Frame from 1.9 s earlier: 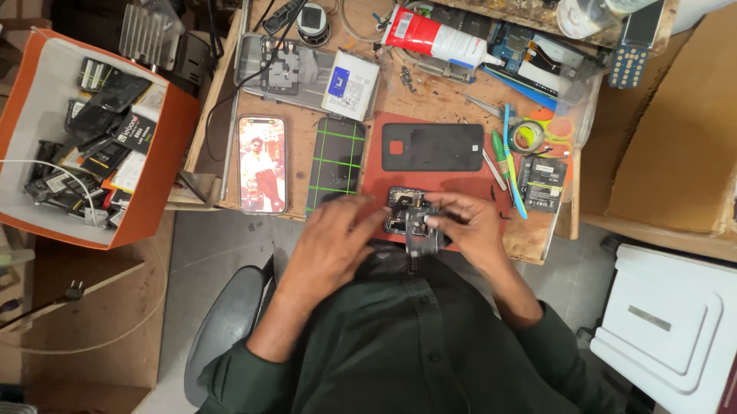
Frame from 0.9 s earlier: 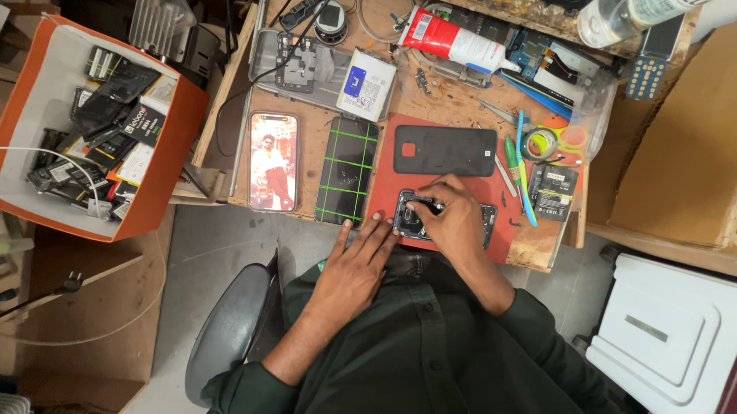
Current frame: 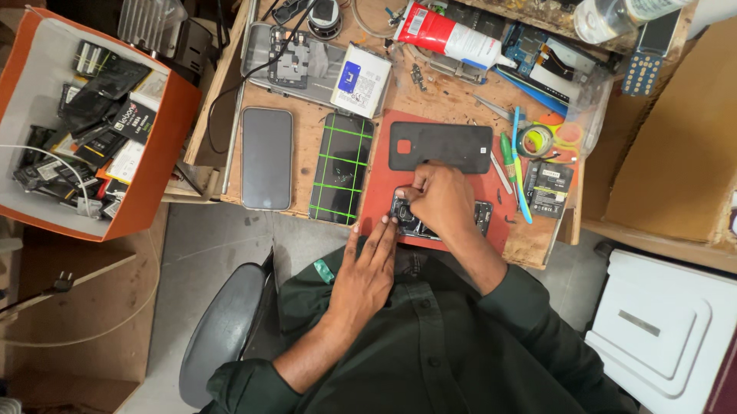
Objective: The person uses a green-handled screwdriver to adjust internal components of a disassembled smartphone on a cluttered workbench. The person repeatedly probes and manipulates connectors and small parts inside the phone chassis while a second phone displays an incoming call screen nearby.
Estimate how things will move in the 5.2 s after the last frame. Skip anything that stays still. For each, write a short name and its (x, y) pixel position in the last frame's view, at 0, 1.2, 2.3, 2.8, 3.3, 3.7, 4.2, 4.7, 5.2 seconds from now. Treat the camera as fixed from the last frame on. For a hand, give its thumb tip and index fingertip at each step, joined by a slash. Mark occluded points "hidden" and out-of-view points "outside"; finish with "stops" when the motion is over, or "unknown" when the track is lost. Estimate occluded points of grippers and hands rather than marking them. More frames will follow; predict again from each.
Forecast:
left hand: (387, 266)/(390, 229) (389, 264)/(387, 241) (391, 264)/(392, 229) (394, 264)/(408, 225) (391, 264)/(400, 224) (393, 264)/(409, 227) (413, 254)/(417, 226) (396, 259)/(413, 229) (401, 259)/(420, 214)
right hand: (399, 192)/(421, 193) (409, 222)/(401, 210) (435, 219)/(430, 201) (432, 215)/(427, 200) (425, 223)/(428, 211) (424, 217)/(432, 211) (437, 237)/(449, 203) (432, 240)/(440, 206) (521, 187)/(531, 165)

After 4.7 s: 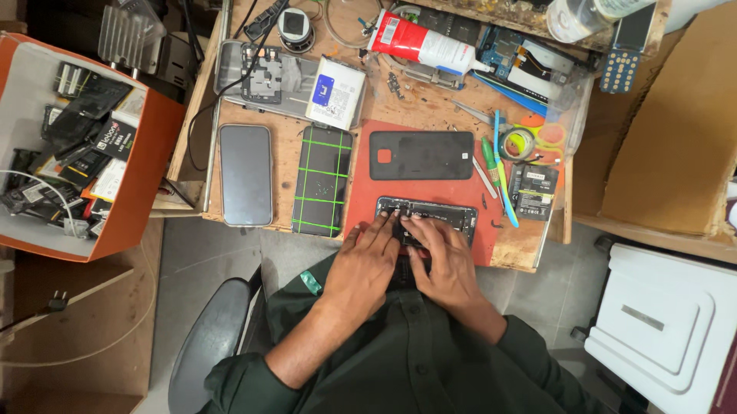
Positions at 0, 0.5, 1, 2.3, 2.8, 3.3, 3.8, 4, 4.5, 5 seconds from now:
green-handled screwdriver: (491, 163) (491, 163) (491, 163) (394, 205) (343, 199) (393, 205) (387, 213) (388, 219) (396, 196) (412, 182)
opened smartphone chassis: (426, 222) (423, 226) (421, 225) (420, 234) (432, 235) (408, 229) (414, 230) (414, 229) (409, 227) (409, 227)
left hand: (376, 270)/(391, 238) (380, 269)/(397, 223) (388, 264)/(393, 223) (385, 272)/(398, 237) (391, 274)/(397, 242) (379, 267)/(383, 231) (381, 263)/(380, 236) (384, 264)/(384, 237) (381, 264)/(384, 231) (379, 262)/(383, 229)
right hand: (411, 248)/(415, 215) (495, 191)/(503, 170) (489, 158)/(495, 154) (377, 192)/(373, 181) (355, 195)/(340, 186) (395, 204)/(381, 196) (391, 210)/(374, 201) (390, 211)/(372, 201) (395, 200)/(379, 181) (398, 184)/(436, 156)

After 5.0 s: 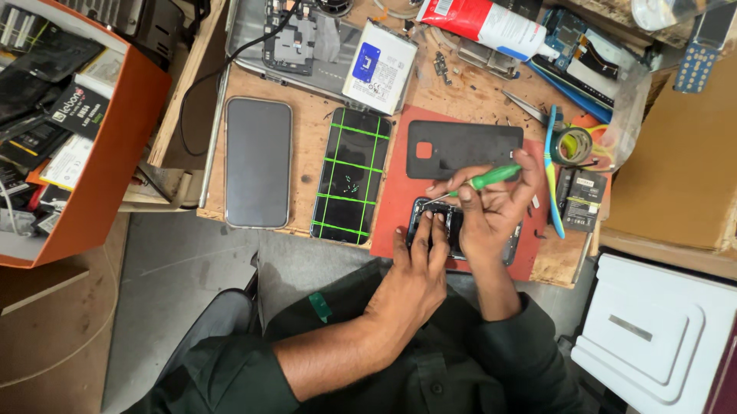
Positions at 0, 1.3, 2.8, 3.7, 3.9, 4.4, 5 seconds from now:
green-handled screwdriver: (480, 182) (484, 181) (443, 208) (445, 203) (447, 209) (442, 216) (449, 205)
left hand: (425, 274)/(430, 235) (431, 276)/(433, 234) (424, 281)/(427, 243) (425, 281)/(421, 248) (427, 281)/(428, 240) (425, 281)/(426, 244) (424, 280)/(423, 245)
right hand: (462, 183)/(517, 153) (466, 182)/(512, 158) (451, 208)/(448, 191) (435, 205)/(444, 185) (447, 214)/(442, 192) (461, 214)/(442, 195) (451, 202)/(446, 190)

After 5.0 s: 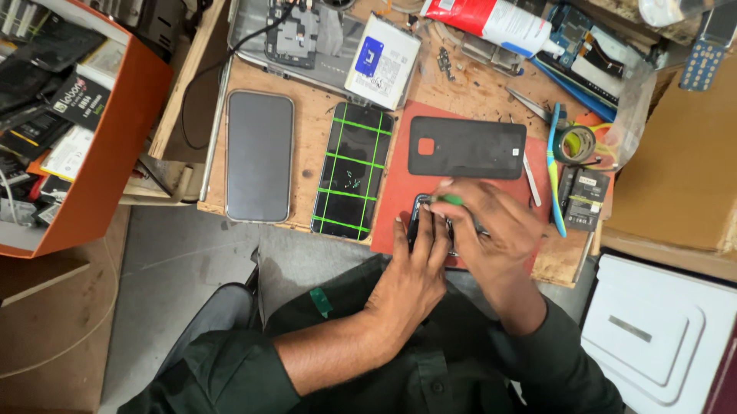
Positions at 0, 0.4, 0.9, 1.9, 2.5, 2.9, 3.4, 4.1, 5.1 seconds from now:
green-handled screwdriver: (449, 200) (439, 209) (449, 203) (452, 203) (446, 200) (479, 204) (585, 225) (541, 249) (523, 267)
opened smartphone chassis: (454, 231) (454, 230) (457, 229) (458, 229) (460, 229) (458, 228) (473, 233) stops
left hand: (423, 276)/(422, 241) (422, 279)/(419, 247) (426, 278)/(422, 244) (424, 277)/(423, 239) (422, 283)/(420, 252) (423, 280)/(423, 244) (429, 274)/(445, 229) (344, 195)/(344, 187) (445, 280)/(445, 272)
right hand: (451, 197)/(446, 185) (450, 203)/(432, 191) (450, 205)/(447, 189) (447, 203)/(447, 195) (429, 200)/(444, 192) (458, 196)/(488, 188) (563, 218)/(590, 189) (520, 247)/(534, 220) (505, 272)/(570, 239)

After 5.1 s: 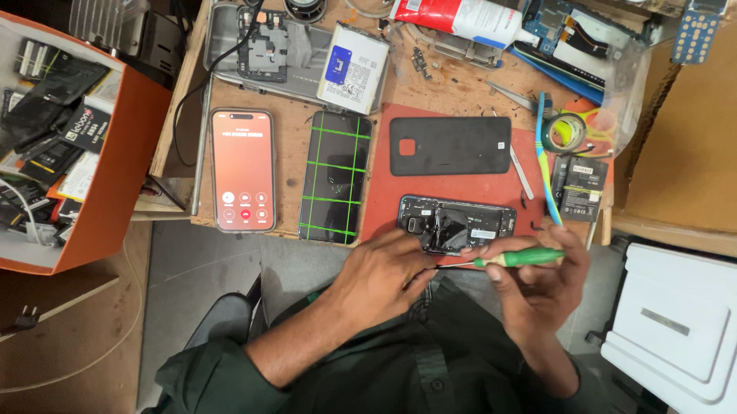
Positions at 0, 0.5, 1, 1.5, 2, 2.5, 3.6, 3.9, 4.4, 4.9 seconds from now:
green-handled screwdriver: (507, 259) (501, 267) (495, 272) (513, 247) (491, 199) (482, 198) (476, 200) (479, 200) (515, 199) (511, 200)
left hand: (429, 276)/(429, 267) (429, 278)/(427, 273) (435, 280)/(433, 268) (451, 253)/(443, 245) (420, 212)/(440, 196) (429, 215)/(440, 198) (430, 221)/(436, 201) (429, 222)/(438, 201) (442, 210)/(438, 205) (438, 216)/(428, 197)
right hand: (492, 265)/(551, 227) (482, 276)/(540, 238) (484, 276)/(516, 253) (498, 250)/(543, 221) (475, 202)/(507, 170) (469, 202)/(492, 171) (466, 204)/(484, 175) (468, 204)/(488, 174) (495, 203)/(539, 171) (489, 204)/(541, 168)

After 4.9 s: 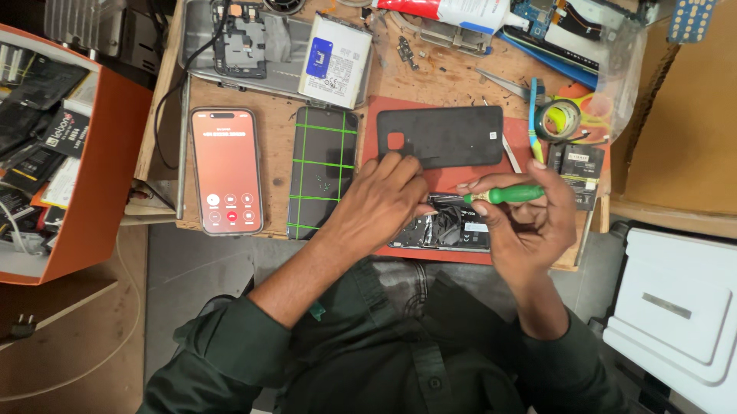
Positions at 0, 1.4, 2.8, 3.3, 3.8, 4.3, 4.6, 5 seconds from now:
green-handled screwdriver: (500, 195) (478, 198) (465, 204) (469, 204) (501, 185) (511, 177) (512, 177) (506, 188)
left hand: (428, 213)/(417, 195) (418, 207)/(425, 191) (414, 208)/(423, 189) (412, 208)/(423, 190) (420, 208)/(428, 195) (422, 209)/(426, 204) stops
right hand: (478, 200)/(529, 162) (468, 201)/(488, 172) (461, 207)/(472, 184) (465, 204)/(479, 182) (483, 189)/(520, 157) (493, 180)/(539, 143) (494, 181)/(543, 141) (488, 192)/(536, 156)

